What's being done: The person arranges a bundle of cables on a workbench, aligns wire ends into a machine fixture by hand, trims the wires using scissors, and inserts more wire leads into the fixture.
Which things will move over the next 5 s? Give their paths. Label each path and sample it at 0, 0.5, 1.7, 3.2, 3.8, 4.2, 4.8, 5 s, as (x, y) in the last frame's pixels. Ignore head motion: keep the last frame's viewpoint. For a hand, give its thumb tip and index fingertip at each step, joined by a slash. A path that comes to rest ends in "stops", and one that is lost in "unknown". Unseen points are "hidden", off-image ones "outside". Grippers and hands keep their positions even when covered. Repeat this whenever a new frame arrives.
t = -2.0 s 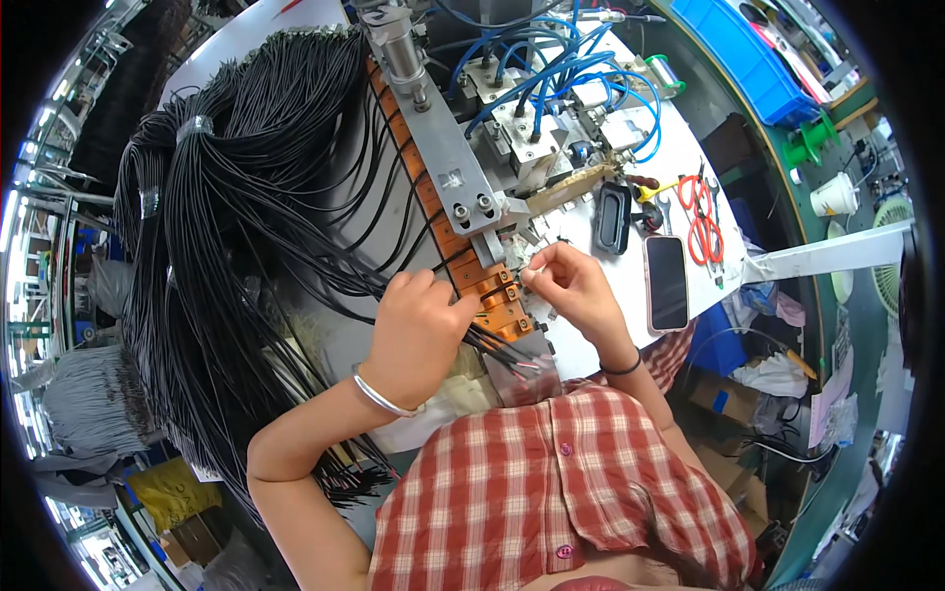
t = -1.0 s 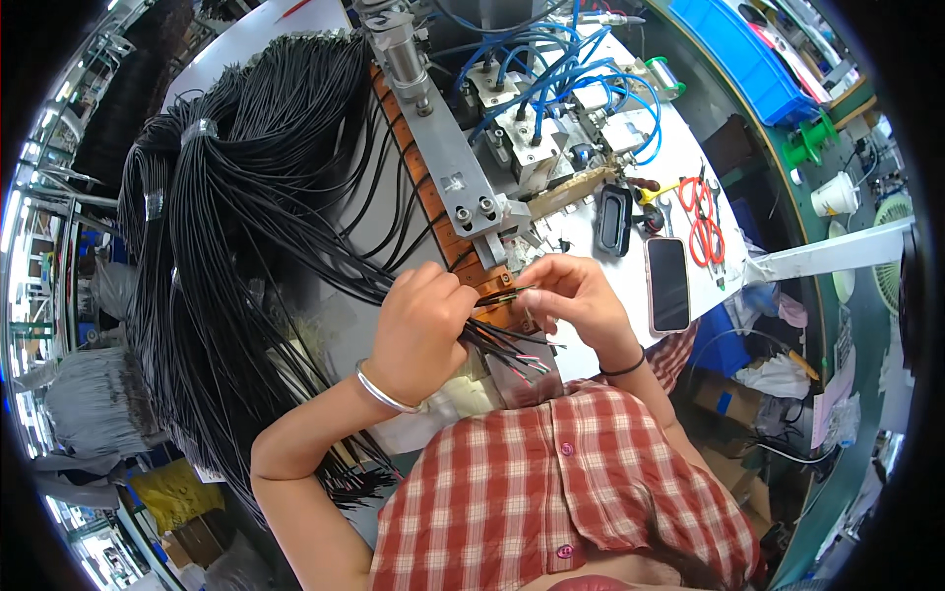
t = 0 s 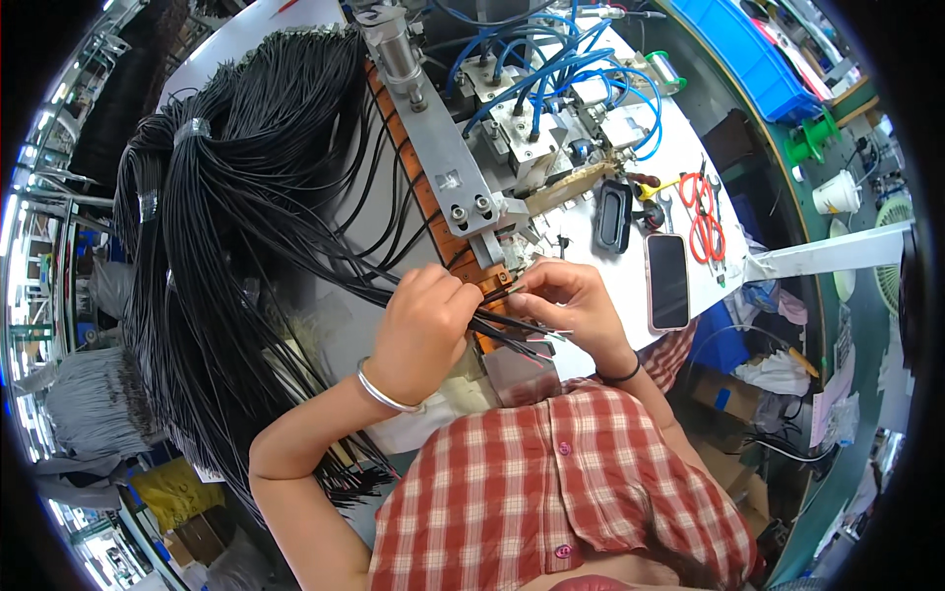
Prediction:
left hand: (455, 320)/(464, 313) (448, 319)/(457, 311) (450, 320)/(471, 305) (458, 320)/(474, 307) (453, 318)/(476, 298) (452, 324)/(475, 299) (452, 324)/(468, 310) (453, 330)/(470, 315)
right hand: (516, 298)/(514, 291) (523, 281)/(521, 279) (527, 273)/(531, 281) (526, 272)/(534, 278) (529, 280)/(529, 277) (535, 284)/(531, 281) (537, 297)/(534, 296) (532, 289)/(533, 290)

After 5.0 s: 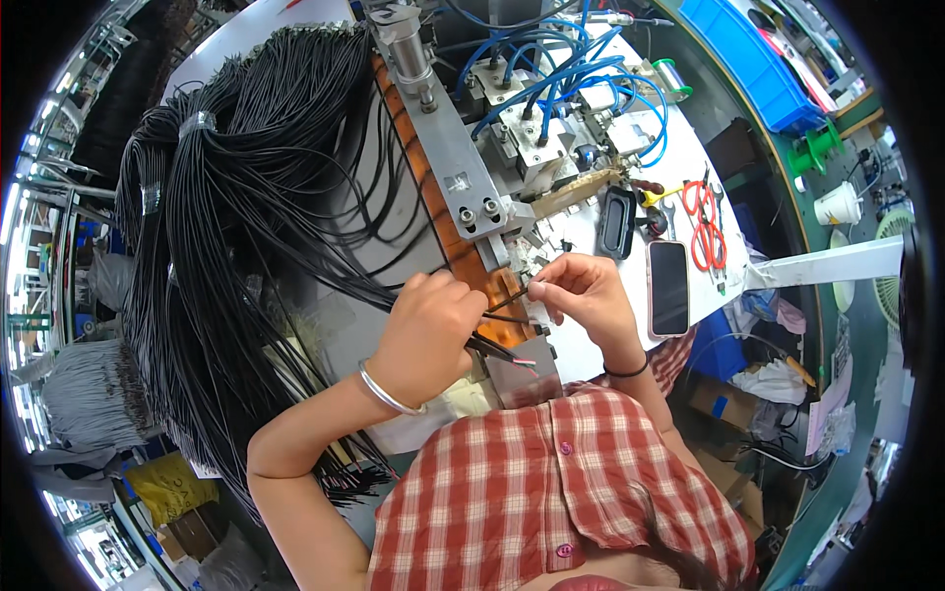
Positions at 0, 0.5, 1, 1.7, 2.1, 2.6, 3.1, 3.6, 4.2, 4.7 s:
right hand: (535, 291)/(535, 293) (526, 278)/(530, 289) (529, 284)/(528, 278) (531, 302)/(530, 302) (528, 282)/(532, 286) (525, 279)/(530, 292) (532, 276)/(537, 277) (530, 282)/(526, 284) (531, 306)/(526, 310) (525, 275)/(530, 287)

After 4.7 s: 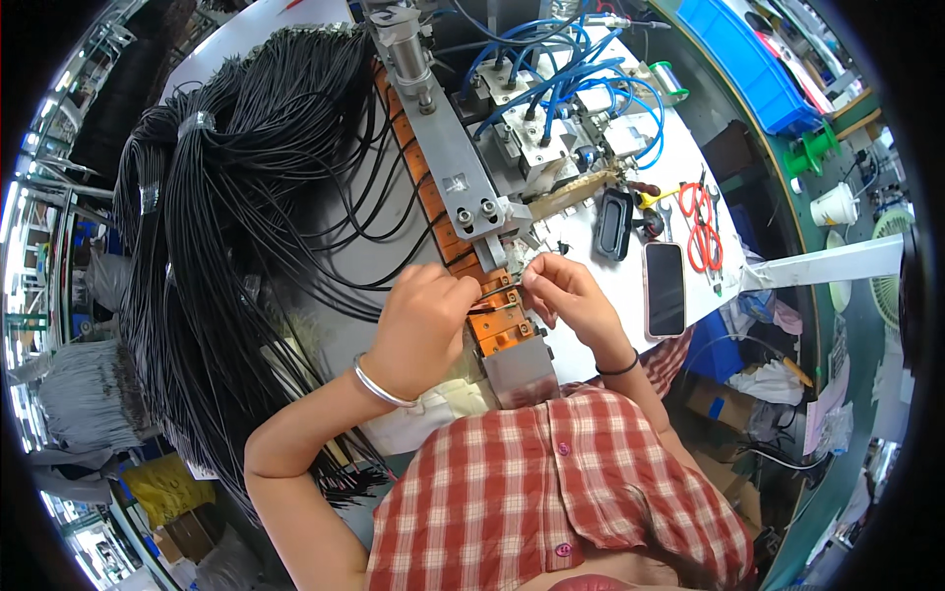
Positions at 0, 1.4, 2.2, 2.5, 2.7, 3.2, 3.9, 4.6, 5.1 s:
bunch of black cables: hidden hidden hidden hidden hidden hidden hidden (249, 315) (309, 344)
left hand: (458, 314)/(474, 304) (470, 325)/(478, 315) (482, 318)/(480, 310) (473, 314)/(472, 305) (475, 319)/(473, 311) (475, 318)/(479, 313) (467, 315)/(467, 313) (242, 275)/(234, 264) (303, 328)/(294, 326)
right hand: (522, 276)/(528, 288) (525, 287)/(528, 290) (527, 289)/(525, 287) (529, 289)/(526, 287) (527, 301)/(526, 301) (531, 279)/(537, 289) (525, 278)/(529, 289) (553, 286)/(551, 285) (562, 307)/(561, 310)

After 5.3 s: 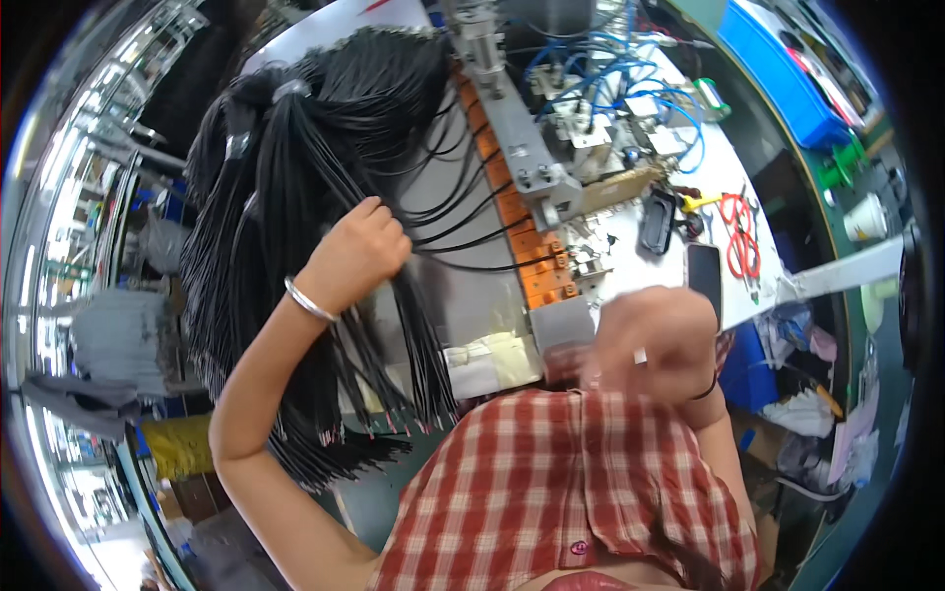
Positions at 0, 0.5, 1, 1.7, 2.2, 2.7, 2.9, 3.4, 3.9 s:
bunch of black cables: (393, 259) (420, 208) (420, 220) (427, 225) stops
left hand: (389, 256)/(387, 251) (511, 257)/(539, 231) (509, 274)/(520, 253) (512, 286)/(533, 266) (502, 284)/(523, 267) (505, 287)/(530, 260) (507, 285)/(526, 263) (512, 285)/(532, 267) (504, 283)/(527, 269)
right hand: (614, 366)/(589, 370) (643, 231)/(638, 227) (582, 244)/(578, 239) (577, 250)/(580, 261) (576, 255)/(576, 259) (578, 251)/(575, 254) (577, 269)/(572, 268) (576, 248)/(577, 259) (573, 258)/(576, 263)

